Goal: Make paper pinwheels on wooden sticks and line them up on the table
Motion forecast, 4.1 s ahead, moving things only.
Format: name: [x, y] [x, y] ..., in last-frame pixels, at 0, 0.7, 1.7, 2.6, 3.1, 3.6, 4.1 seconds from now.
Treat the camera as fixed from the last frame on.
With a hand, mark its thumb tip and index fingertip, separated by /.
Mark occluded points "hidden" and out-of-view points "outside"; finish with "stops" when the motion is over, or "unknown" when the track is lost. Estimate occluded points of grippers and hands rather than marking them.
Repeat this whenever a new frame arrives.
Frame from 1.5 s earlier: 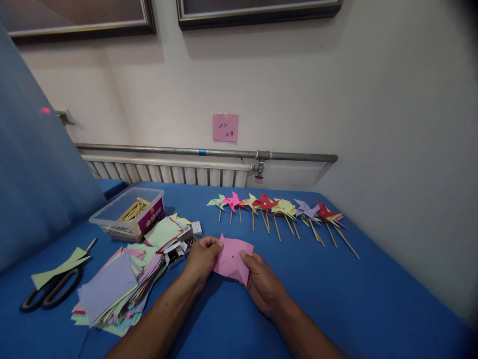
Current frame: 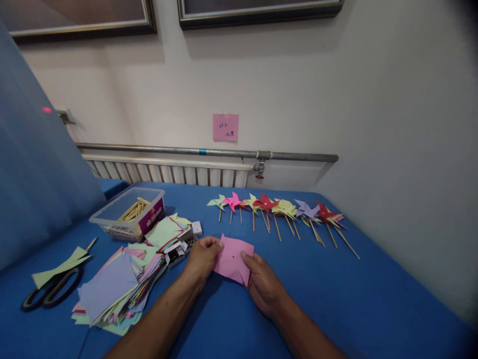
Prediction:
left hand: [229, 241]/[221, 248] [228, 241]/[221, 248] [231, 243]/[223, 248] [226, 243]/[224, 248] [224, 250]/[234, 252] [225, 250]/[231, 256] [226, 252]/[230, 256]

